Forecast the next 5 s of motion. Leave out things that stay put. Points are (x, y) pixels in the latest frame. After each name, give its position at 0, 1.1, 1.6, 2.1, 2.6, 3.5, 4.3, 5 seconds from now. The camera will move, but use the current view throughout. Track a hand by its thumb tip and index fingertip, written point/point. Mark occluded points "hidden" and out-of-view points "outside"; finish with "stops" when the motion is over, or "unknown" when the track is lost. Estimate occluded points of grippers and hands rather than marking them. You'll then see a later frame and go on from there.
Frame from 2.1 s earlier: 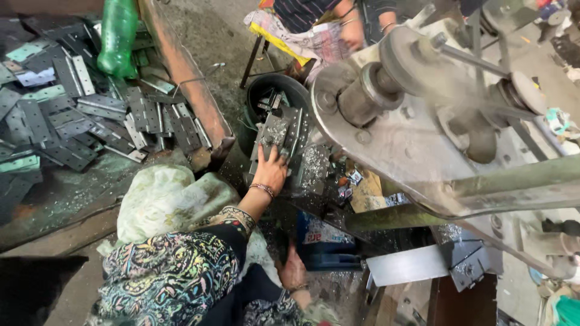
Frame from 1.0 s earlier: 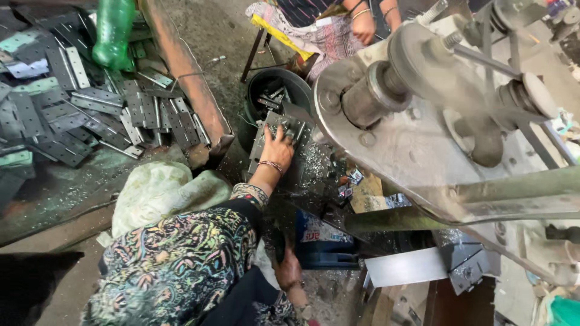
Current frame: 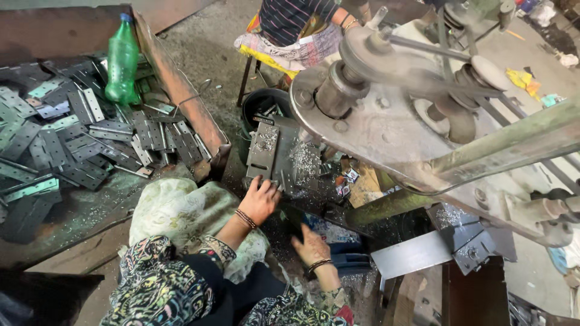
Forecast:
dark steel hinge: (275, 186) (282, 168) (284, 168) (283, 167) (284, 160) (284, 147) (18, 223) (42, 198)
black drill press lever handle: (295, 225) (294, 239) (293, 239) (287, 247) (289, 247) (284, 248) (315, 238) (303, 237)
left hand: (279, 197)/(281, 186) (285, 185)/(281, 180) (286, 186)/(281, 179) (282, 184)/(280, 178) (285, 174)/(283, 167) (287, 159)/(285, 156) (84, 194)/(46, 180) (132, 165)/(117, 156)
right hand: (291, 236)/(302, 217) (290, 252)/(302, 226) (288, 252)/(301, 223) (281, 255)/(297, 224) (285, 257)/(296, 227) (275, 253)/(291, 228) (313, 250)/(322, 226) (303, 251)/(311, 235)

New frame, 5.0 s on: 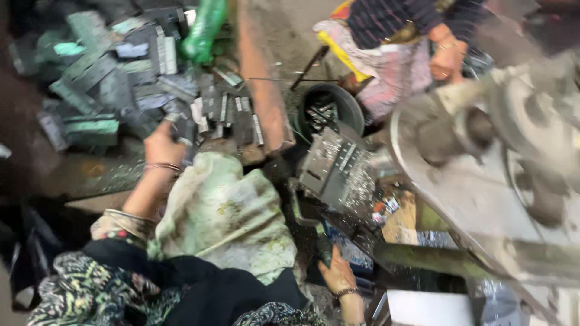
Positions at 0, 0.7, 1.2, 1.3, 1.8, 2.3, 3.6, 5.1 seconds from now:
dark steel hinge: (179, 136) (338, 165) (344, 157) (346, 158) (346, 157) (344, 163) (330, 189) (330, 187)
black drill press lever handle: (324, 249) (317, 245) (319, 246) (318, 247) (308, 254) (307, 255) (321, 240) (325, 262)
left hand: (191, 130)/(179, 116) (328, 200)/(328, 188) (336, 181)/(333, 174) (338, 179)/(336, 172) (338, 183)/(337, 176) (340, 174)/(343, 162) (321, 204)/(326, 188) (324, 204)/(326, 188)
right hand: (321, 264)/(333, 249) (309, 260)/(325, 241) (310, 263)/(327, 241) (312, 264)/(329, 242) (298, 268)/(320, 246) (301, 264)/(322, 244) (312, 254)/(327, 237) (325, 225)/(332, 209)

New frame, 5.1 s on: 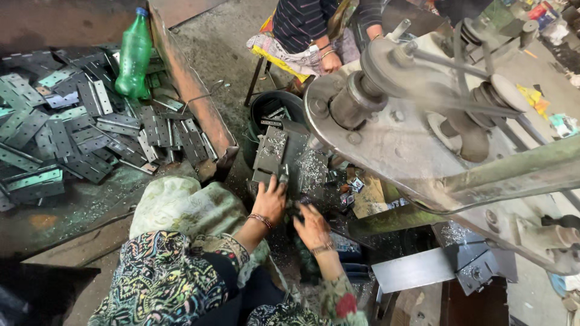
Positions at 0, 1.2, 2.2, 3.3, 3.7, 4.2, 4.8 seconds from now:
dark steel hinge: (288, 181) (292, 162) (296, 153) (34, 189) hidden hidden hidden
dark steel hinge: hidden hidden hidden hidden (94, 167) (279, 184) (290, 165)
black drill press lever handle: (304, 254) (285, 252) (286, 253) (321, 246) (310, 242) (290, 239) (290, 240)
left hand: (287, 198)/(285, 183) (287, 179)/(286, 169) (291, 172)/(290, 164) (55, 171)/(47, 172) (95, 164)/(94, 155) (278, 167)/(281, 145) (286, 190)/(284, 184)
right hand: (294, 218)/(298, 202) (275, 263)/(293, 235) (281, 257)/(298, 228) (320, 259)/(327, 233) (309, 254)/(319, 231) (290, 257)/(303, 232) (289, 262)/(301, 234)

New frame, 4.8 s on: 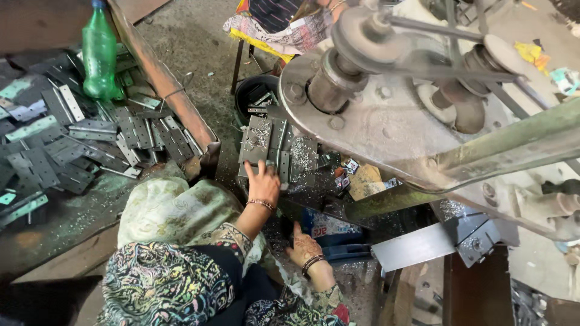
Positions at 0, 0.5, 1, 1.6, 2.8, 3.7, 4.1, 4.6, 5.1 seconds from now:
dark steel hinge: (279, 152) (283, 141) (282, 142) (281, 138) (282, 139) (280, 179) (296, 181) (278, 170) (283, 159)
black drill press lever handle: (287, 228) (285, 243) (292, 228) (293, 232) (288, 240) (290, 230) (305, 256) (297, 248) (289, 241)
left hand: (277, 179)/(275, 172) (283, 171)/(279, 170) (285, 173)/(280, 172) (280, 168)/(277, 164) (283, 145)/(281, 138) (274, 203)/(275, 191) (283, 177)/(283, 171) (276, 181)/(273, 166) (283, 180)/(278, 174)
right hand: (289, 250)/(299, 221) (282, 251)/(298, 223) (293, 245)/(301, 215) (291, 248)/(299, 222) (284, 250)/(296, 222) (288, 243)/(300, 219) (308, 189)/(314, 179) (280, 191)/(279, 174) (287, 253)/(301, 226)

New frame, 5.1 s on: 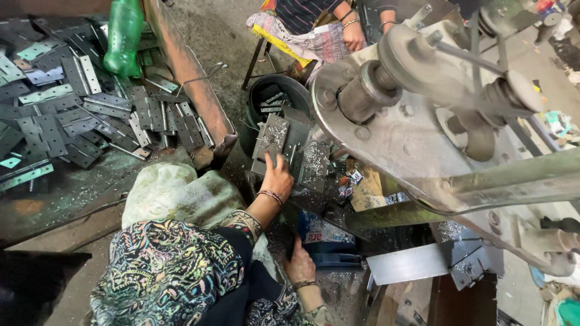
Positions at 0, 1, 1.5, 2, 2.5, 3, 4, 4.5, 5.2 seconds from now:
dark steel hinge: (292, 161) (292, 162) (292, 162) (294, 157) (293, 151) (294, 146) (293, 145) stops
black drill press lever handle: (286, 243) (294, 236) (280, 246) (288, 243) (283, 245) (285, 243) (294, 231) (288, 240) (285, 241)
left hand: (290, 182)/(285, 175) (299, 185)/(291, 178) (293, 184)/(287, 177) (294, 173)/(289, 169) (290, 171)/(286, 166) (290, 159)/(287, 154) (298, 162)/(289, 156) stops
right hand: (283, 255)/(300, 229) (293, 249)/(305, 223) (275, 249)/(291, 223) (284, 256)/(299, 229) (274, 252)/(292, 228) (279, 255)/(295, 230) (293, 248)/(305, 224) (285, 253)/(301, 227) (279, 251)/(296, 229)

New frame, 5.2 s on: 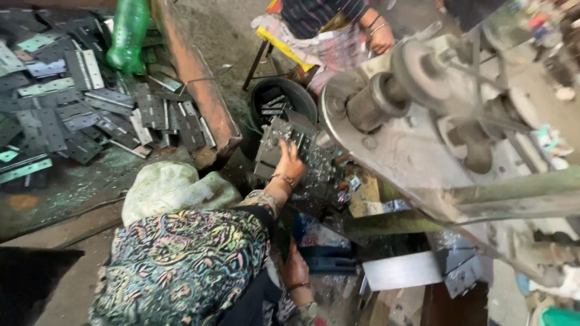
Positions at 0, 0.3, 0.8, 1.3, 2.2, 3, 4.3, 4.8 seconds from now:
dark steel hinge: (298, 147) (296, 146) (300, 143) (195, 126) outside outside hidden hidden
dark steel hinge: hidden hidden hidden hidden (31, 158) (290, 158) (283, 163) (282, 161)
black drill press lever handle: (282, 245) (289, 237) (278, 247) (302, 230) (311, 235) (282, 230) (276, 230) (272, 235)
left hand: (303, 165)/(293, 160) (294, 170)/(291, 164) (294, 165)/(295, 157) (198, 119)/(198, 118) (65, 158)/(59, 148) (290, 199)/(289, 183) (277, 175)/(278, 164) (276, 174)/(273, 167)
right hand: (275, 254)/(293, 233) (285, 254)/(300, 229) (272, 252)/(292, 229) (299, 245)/(312, 220) (305, 244)/(316, 219) (282, 248)/(296, 224) (277, 252)/(289, 228) (273, 257)/(285, 231)

